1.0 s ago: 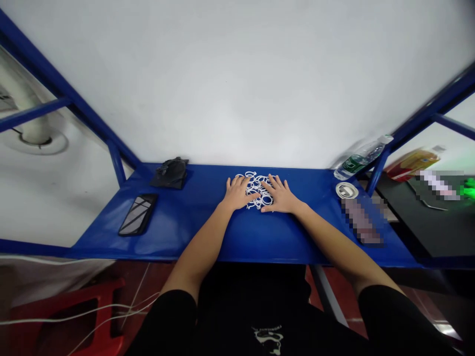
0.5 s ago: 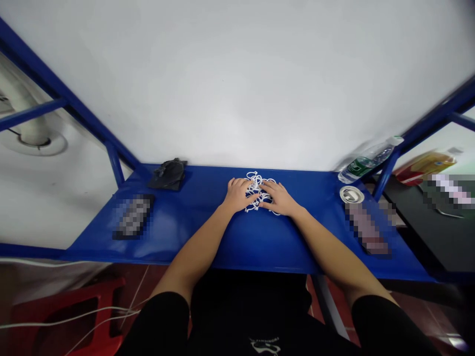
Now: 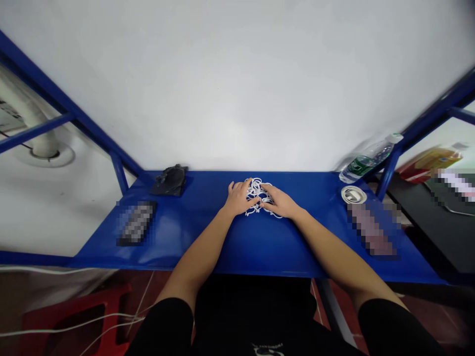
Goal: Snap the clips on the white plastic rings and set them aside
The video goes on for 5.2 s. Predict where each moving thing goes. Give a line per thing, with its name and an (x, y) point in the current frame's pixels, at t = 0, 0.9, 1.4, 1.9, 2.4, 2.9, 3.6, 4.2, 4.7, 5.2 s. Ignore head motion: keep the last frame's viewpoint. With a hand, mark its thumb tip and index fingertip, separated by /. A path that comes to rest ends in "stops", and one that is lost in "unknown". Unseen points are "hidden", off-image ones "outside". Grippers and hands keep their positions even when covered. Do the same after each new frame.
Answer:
pile of white plastic rings: (257, 197) (260, 197) (260, 199) (257, 194) (258, 192) (261, 191) (257, 188) (255, 187) stops
left hand: (258, 197)/(252, 179) (256, 219)/(249, 184) (258, 217)/(251, 184) (262, 210)/(255, 184) (257, 213)/(250, 181) (261, 207)/(254, 180) (254, 197)/(255, 188) (248, 191)/(251, 185) (254, 192)/(253, 190) (257, 195)/(258, 197)
right hand: (260, 205)/(259, 184) (256, 192)/(259, 177) (264, 210)/(267, 179) (256, 195)/(256, 178) (268, 220)/(265, 181) (269, 212)/(268, 182) (260, 191)/(258, 178) (256, 197)/(254, 189) (259, 193)/(256, 190) (259, 196)/(257, 196)

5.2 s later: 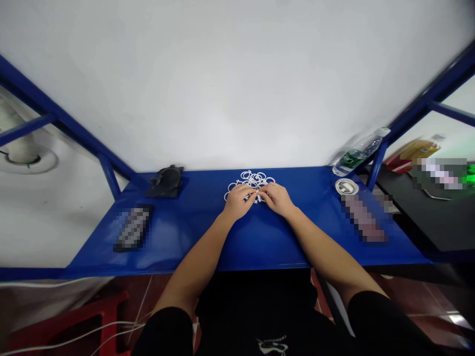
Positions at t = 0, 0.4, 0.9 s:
white plastic ring with clip: (258, 198) (261, 201) (261, 211)
right hand: (259, 192)/(256, 193) (260, 194)/(263, 198) (259, 199)/(265, 201)

